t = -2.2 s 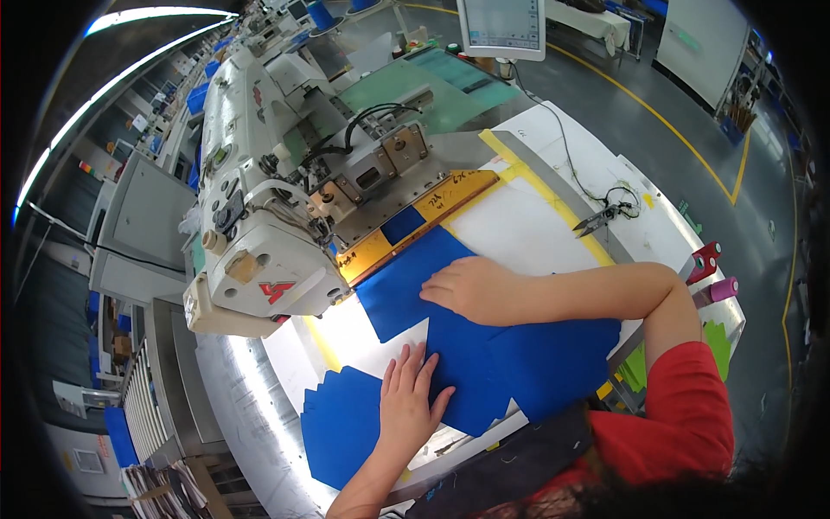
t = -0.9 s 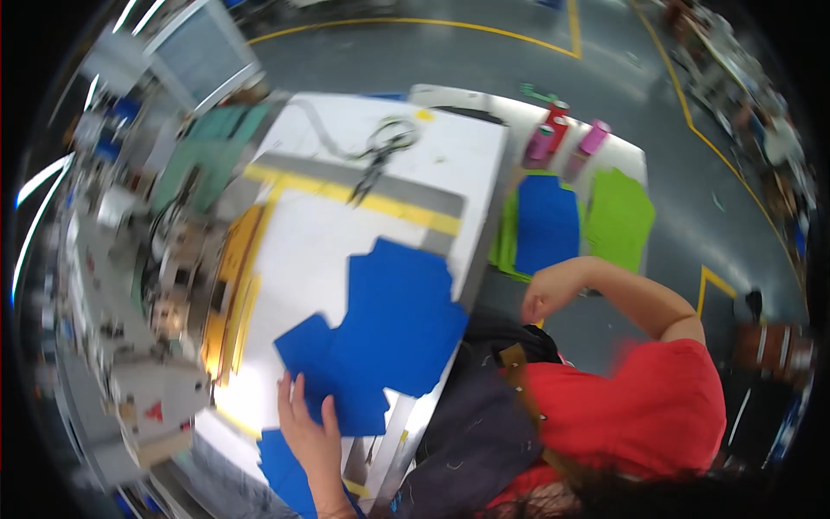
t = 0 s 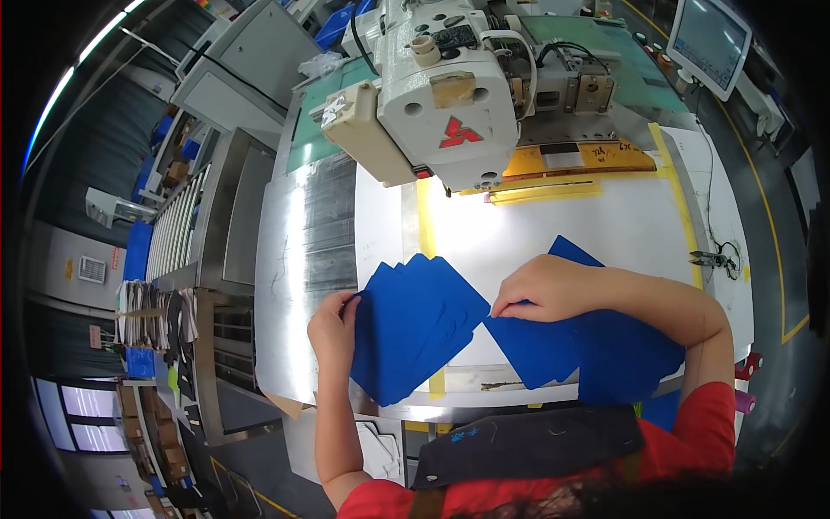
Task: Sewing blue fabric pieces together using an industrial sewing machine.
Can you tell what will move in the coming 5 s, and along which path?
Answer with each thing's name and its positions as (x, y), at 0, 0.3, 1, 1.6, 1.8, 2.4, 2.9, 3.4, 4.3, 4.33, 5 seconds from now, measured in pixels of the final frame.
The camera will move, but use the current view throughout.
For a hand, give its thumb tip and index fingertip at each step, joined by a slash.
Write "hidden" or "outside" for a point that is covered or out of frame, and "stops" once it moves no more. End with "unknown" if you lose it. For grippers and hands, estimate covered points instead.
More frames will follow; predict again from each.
rounded blue fabric piece: (405, 331) (399, 323) (531, 200) (550, 176) (555, 166) stops
notched blue fabric piece: (538, 340) (538, 340) (538, 340) (538, 340) (538, 340) (538, 340) (538, 340) (538, 340) (546, 331) (548, 330) (546, 238)
left hand: (360, 304)/(351, 294) (357, 271)/(358, 267) (481, 247)/(482, 233) (538, 252)/(529, 202) (534, 245)/(524, 195) (527, 245)/(520, 197) (527, 249)/(520, 204) (531, 248)/(521, 205) (527, 312)/(522, 280) (527, 310)/(522, 280) (520, 252)/(520, 225)
right hand: (507, 319)/(498, 317) (452, 283)/(423, 281) (573, 202)/(564, 188) (565, 226)/(568, 188) (565, 234)/(568, 194) (564, 235)/(572, 199) (564, 238)/(571, 200) (566, 237)/(572, 200) (543, 274)/(539, 263) (546, 276)/(543, 265) (548, 209)/(559, 207)

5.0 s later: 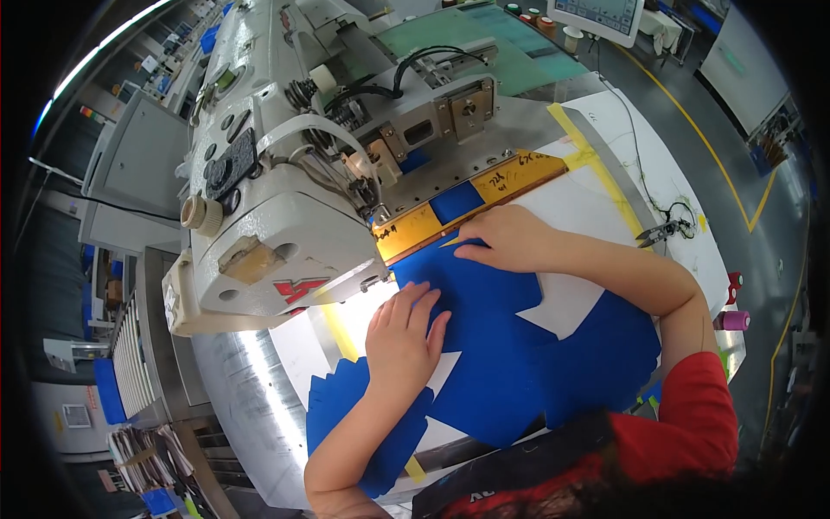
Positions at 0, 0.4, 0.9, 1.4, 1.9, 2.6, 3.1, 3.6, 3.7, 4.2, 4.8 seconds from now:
left hand: (444, 317)/(433, 292) (446, 310)/(419, 271) unknown
right hand: (460, 257)/(471, 245) (448, 245)/(464, 232) (447, 244)/(465, 232) (478, 221)/(496, 211) (452, 284)/(432, 259) (497, 282)/(487, 242) (471, 284)/(455, 251) stops

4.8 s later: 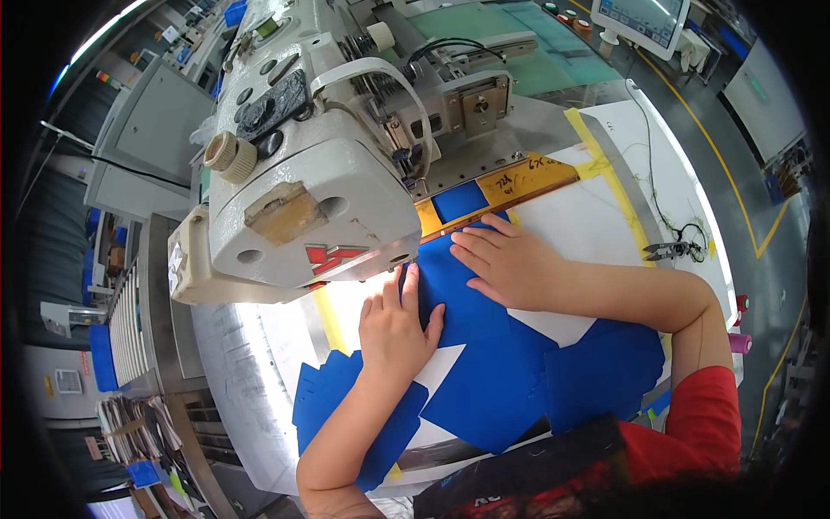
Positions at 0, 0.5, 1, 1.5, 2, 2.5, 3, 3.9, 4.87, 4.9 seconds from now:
rounded blue fabric piece: (459, 201) (459, 201) (459, 201) (459, 201) (459, 201) (459, 201) (459, 201) (459, 201) (759, 284) (768, 287)
notched blue fabric piece: (456, 285) (451, 288) (449, 289) (476, 269) (477, 270) (475, 272) (432, 294) (438, 262) (799, 272) (802, 280)
notched blue fabric piece: (486, 393) (486, 393) (486, 393) (486, 393) (486, 393) (486, 393) (502, 386) (477, 365) (423, 344) (420, 341)
left hand: (436, 308)/(412, 266) (434, 306)/(405, 270) (428, 303)/(400, 272) (474, 290)/(459, 251) (470, 291)/(456, 253) (469, 291)/(454, 253) (497, 375)/(472, 343) (460, 382)/(450, 358) (431, 353)/(418, 329) (429, 350)/(417, 327)
right hand: (471, 285)/(457, 249) (476, 286)/(463, 248) (495, 278)/(487, 240) (504, 277)/(494, 239) (504, 276)/(493, 238) (505, 273)/(495, 242) (489, 334)/(470, 308) (471, 291)/(454, 281) unknown

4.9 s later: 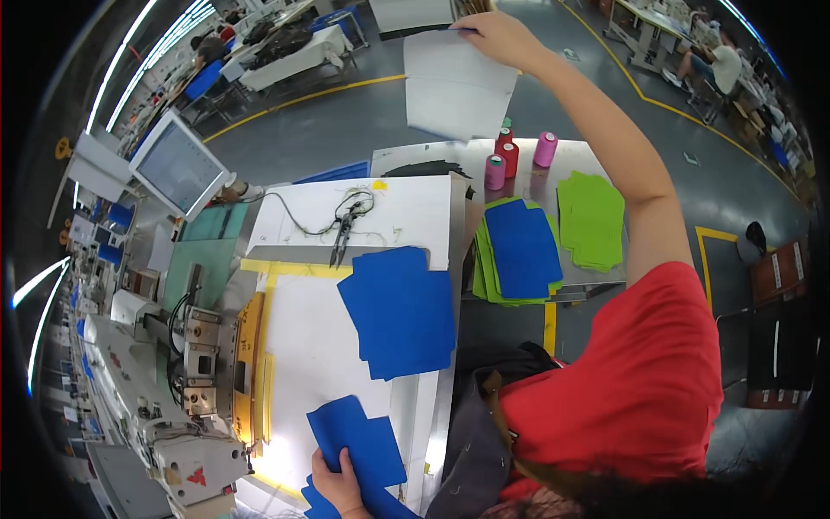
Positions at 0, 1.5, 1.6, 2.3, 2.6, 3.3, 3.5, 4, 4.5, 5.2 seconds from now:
rounded blue fabric piece: (320, 505) (358, 517) (361, 517) (321, 504) (278, 459) (250, 380) (246, 376) stops
notched blue fabric piece: (357, 446) (408, 419) stops
left hand: (342, 449)/(324, 445) outside outside (310, 489)/(298, 489) (284, 471)/(274, 472) (317, 407)/(276, 400) (312, 412)/(274, 405) (313, 415)/(274, 410) stops
right hand: (462, 39)/(454, 33) (354, 409)/(350, 404) (350, 410)/(346, 406) (333, 466)/(329, 477) (298, 430)/(290, 433) (309, 389)/(278, 371) (309, 391)/(278, 372) (309, 393)/(280, 374) stops

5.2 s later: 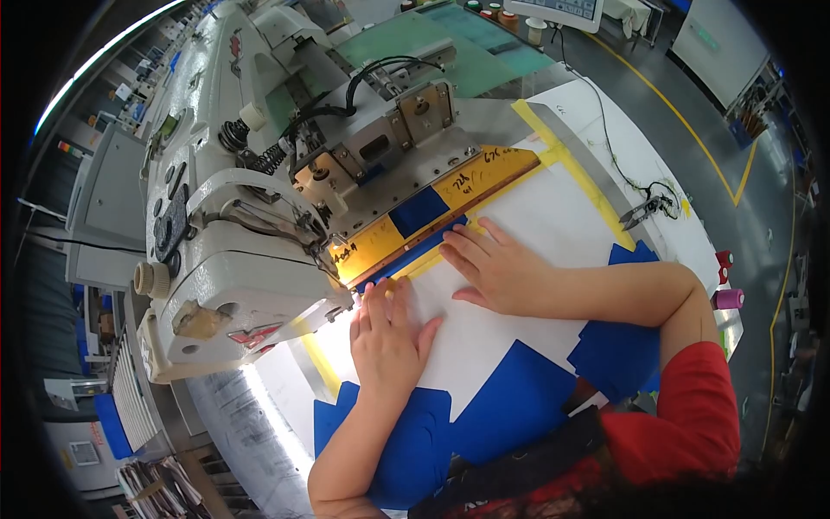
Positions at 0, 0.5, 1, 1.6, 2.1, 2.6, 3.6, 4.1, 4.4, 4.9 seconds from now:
notched blue fabric piece: (514, 400) (508, 410) (516, 408) (519, 414) (440, 304) stops
left hand: (434, 319)/(400, 279) (444, 349)/(425, 314) (412, 366)/(402, 350) (425, 382)/(413, 369) (414, 341)/(401, 319) (423, 326)/(397, 289) stops
right hand: (457, 297)/(448, 246) (514, 384)/(510, 369) (506, 379)/(508, 357) (525, 381)/(509, 372) (415, 254)/(419, 249) (419, 252)/(422, 236) (440, 290)/(421, 265) stops

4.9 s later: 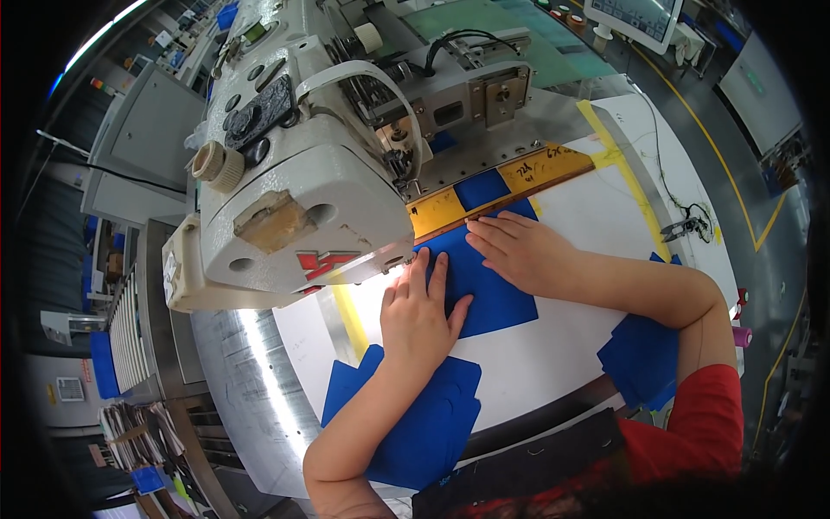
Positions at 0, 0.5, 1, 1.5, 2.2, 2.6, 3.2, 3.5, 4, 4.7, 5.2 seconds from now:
rounded blue fabric piece: (481, 189) (481, 189) (481, 189) hidden hidden hidden hidden hidden hidden (500, 281) (759, 350)
notched blue fabric piece: (481, 280) (477, 278) (474, 282) (473, 284) (497, 266) (498, 265) (498, 269) (475, 279) (458, 268) (529, 240) (780, 318)
left hand: (464, 297)/(440, 255) (458, 296)/(436, 259) (457, 293)/(431, 262) (453, 292)/(427, 265) (500, 279)/(489, 240) (500, 278)/(488, 241) (497, 278)/(485, 242) (497, 302)/(484, 262) (424, 400)/(383, 371) (376, 411)/(351, 383) (356, 340)/(350, 309)
right hand: (486, 265)/(470, 236) (486, 268)/(472, 239) (499, 264)/(484, 232) (512, 259)/(497, 226) (525, 259)/(512, 226) (526, 259)/(510, 228) (521, 259)/(507, 230) (527, 293)/(505, 260) (492, 294)/(472, 283) (558, 240)/(545, 217) (796, 322)/(798, 311)

